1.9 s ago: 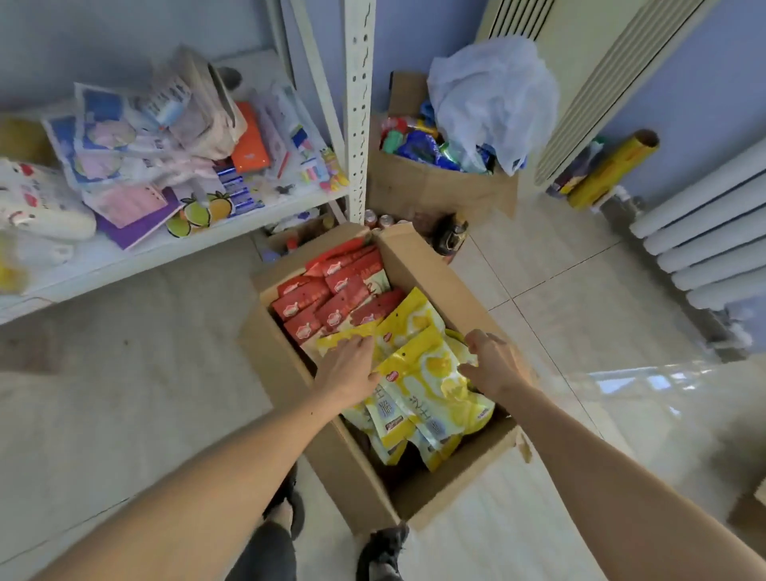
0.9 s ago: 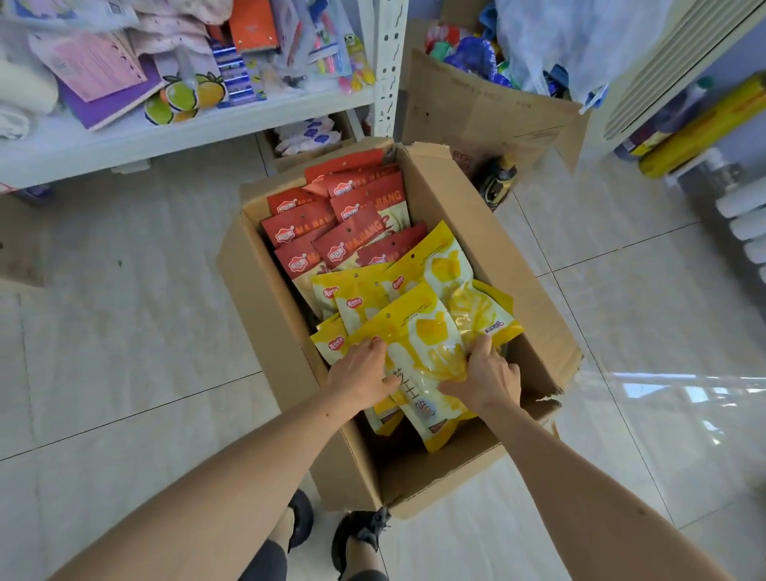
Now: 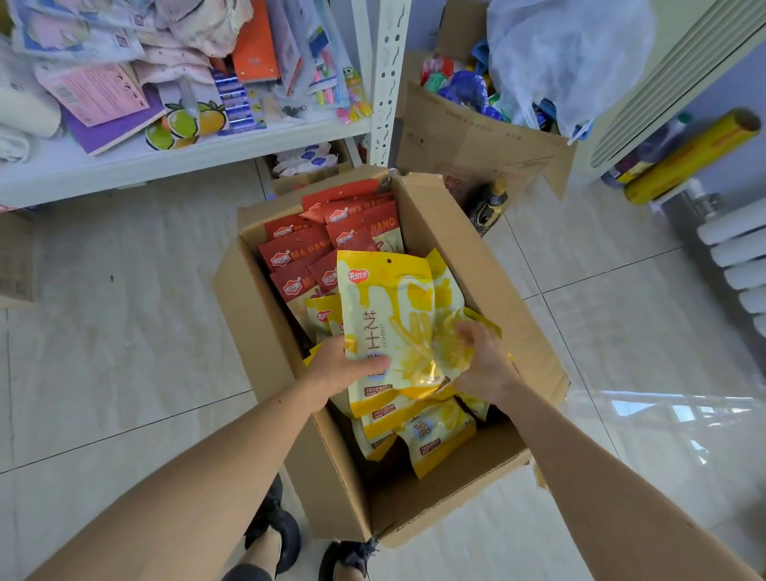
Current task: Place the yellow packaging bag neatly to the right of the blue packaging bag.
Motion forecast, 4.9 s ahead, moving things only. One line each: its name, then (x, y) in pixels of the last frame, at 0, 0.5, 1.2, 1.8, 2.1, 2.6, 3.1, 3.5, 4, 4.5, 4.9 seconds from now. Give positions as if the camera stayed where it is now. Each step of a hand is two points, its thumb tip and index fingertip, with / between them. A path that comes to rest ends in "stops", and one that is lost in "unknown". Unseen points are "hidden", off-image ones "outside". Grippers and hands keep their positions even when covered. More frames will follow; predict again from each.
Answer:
yellow snack bag: (388, 328) (377, 326) (211, 145) hidden hidden hidden outside outside outside stops
yellow snack bag: (445, 317) (436, 332) (399, 172) hidden hidden hidden hidden hidden outside outside outside
left hand: (389, 364)/(378, 347) (374, 365)/(361, 343) (220, 237)/(216, 208) unknown
right hand: (456, 387)/(454, 331) (434, 355)/(467, 332) (389, 210)/(450, 156) unknown

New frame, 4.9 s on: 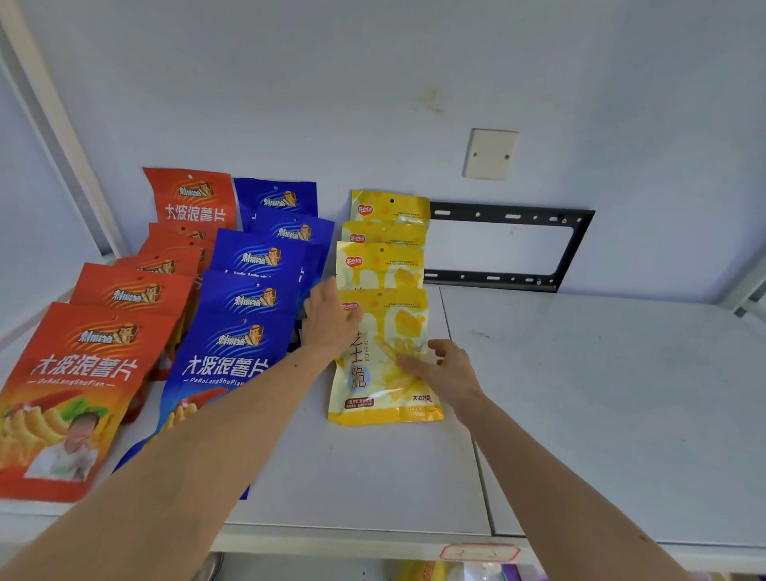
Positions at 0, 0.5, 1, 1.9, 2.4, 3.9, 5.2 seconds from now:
left hand: (359, 305)/(336, 282) (481, 338)/(472, 302) outside outside outside outside outside
right hand: (400, 356)/(430, 341) (546, 398)/(553, 385) outside outside outside outside outside

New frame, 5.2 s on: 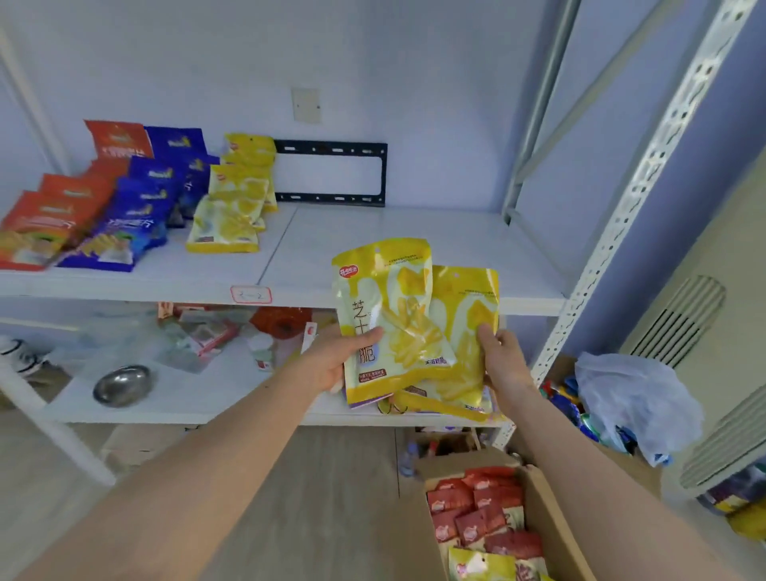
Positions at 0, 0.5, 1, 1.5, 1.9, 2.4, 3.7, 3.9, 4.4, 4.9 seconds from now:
yellow snack bag: (391, 320) (286, 252) (281, 204) (289, 197) (300, 196) (303, 194) stops
yellow snack bag: (457, 344) (367, 256) (333, 185) (314, 164) (309, 160) (306, 157) (309, 147) stops
left hand: (383, 335)/(381, 331) (284, 269)/(284, 268) (280, 217)/(279, 216) (286, 208)/(283, 205) (298, 204)/(286, 202) (297, 201)/(287, 198) (312, 216)/(282, 186) (312, 214)/(285, 182) (311, 221)/(299, 188) (333, 249)/(339, 231)
right hand: (482, 320)/(478, 336) (398, 244)/(412, 254) (355, 173)/(364, 183) (336, 160)/(339, 171) (330, 157)/(331, 169) (326, 156)/(327, 169) (314, 181)/(338, 186) (318, 181)/(340, 185) (341, 201)/(350, 203) (373, 240)/(376, 237)

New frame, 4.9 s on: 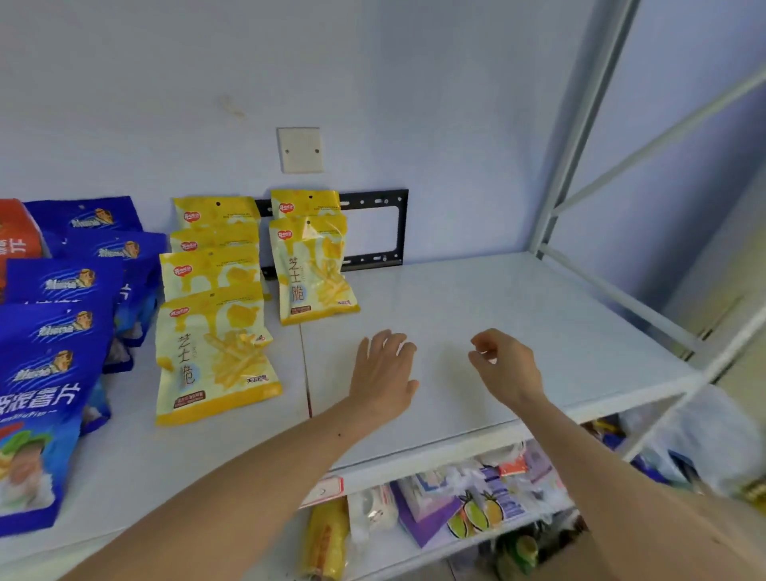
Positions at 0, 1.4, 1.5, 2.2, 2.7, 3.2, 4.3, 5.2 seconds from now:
yellow snack bag: hidden outside outside outside outside outside outside (519, 440)
left hand: (415, 374)/(411, 340) outside outside outside outside outside outside outside/(505, 525)
right hand: (474, 351)/(472, 343) outside outside outside outside outside outside (546, 418)/(555, 403)

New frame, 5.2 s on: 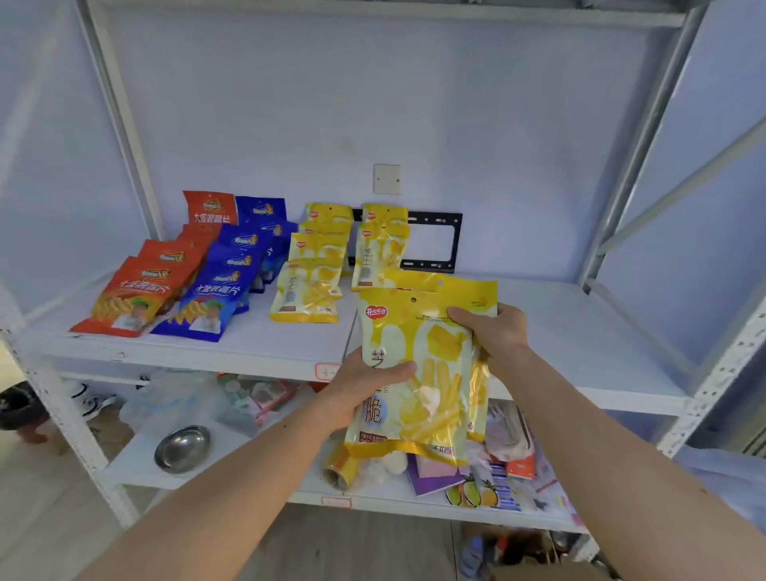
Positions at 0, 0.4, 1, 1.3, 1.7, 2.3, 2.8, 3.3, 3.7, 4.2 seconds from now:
yellow snack bag: (413, 374) (372, 325) (378, 285) stops
yellow snack bag: (445, 341) (397, 300) (381, 274) (388, 267) (381, 267) (382, 249) stops
left hand: (414, 371)/(407, 353) (373, 323)/(368, 317) (381, 275)/(372, 277) (383, 270)/(359, 270) (377, 273)/(343, 266) (379, 270)/(357, 259) (386, 276)/(376, 265) (422, 304)/(422, 282) (492, 387)/(505, 358) (618, 567)/(621, 531)
right hand: (445, 312)/(459, 313) (406, 264)/(421, 274) (390, 274)/(410, 267) (391, 275)/(408, 270) (384, 277)/(397, 278) (398, 268)/(412, 276) (415, 284)/(419, 287) (460, 319)/(469, 308) (542, 404)/(555, 394) outside

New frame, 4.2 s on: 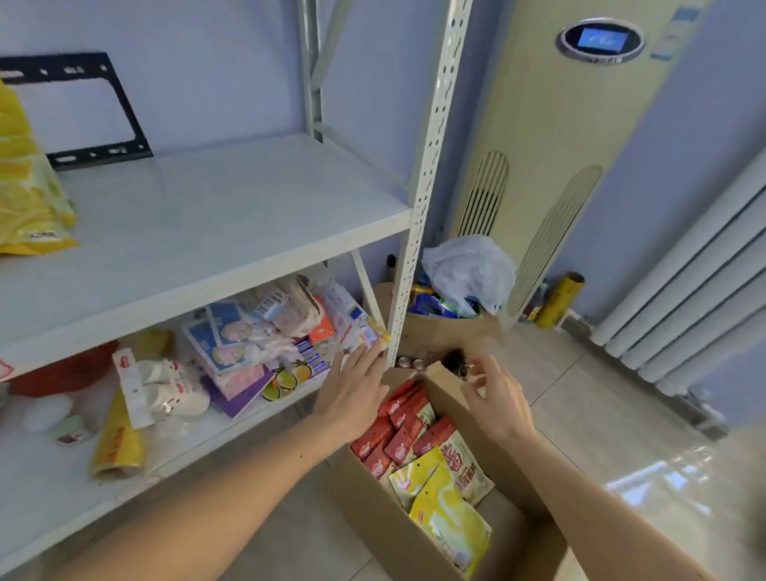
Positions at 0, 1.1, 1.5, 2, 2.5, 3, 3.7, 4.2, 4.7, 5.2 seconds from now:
yellow snack bag: (415, 476) (415, 476) (416, 477) (431, 466) (444, 413) (433, 347) (212, 346) outside outside outside
yellow snack bag: (450, 519) (446, 521) (444, 528) (441, 505) (461, 449) (486, 406) (307, 384) outside outside outside
left hand: (387, 378)/(384, 347) (417, 489)/(406, 461) (409, 478)/(402, 472) (425, 449)/(421, 452) (438, 391)/(429, 394) (427, 348)/(426, 355) (126, 335)/(155, 331) outside outside outside
right hand: (467, 381)/(468, 361) (462, 517)/(469, 487) (450, 515)/(461, 493) (456, 498)/(452, 481) (474, 444)/(468, 427) (503, 392)/(471, 369) (313, 349)/(302, 332) outside outside outside/(48, 186)

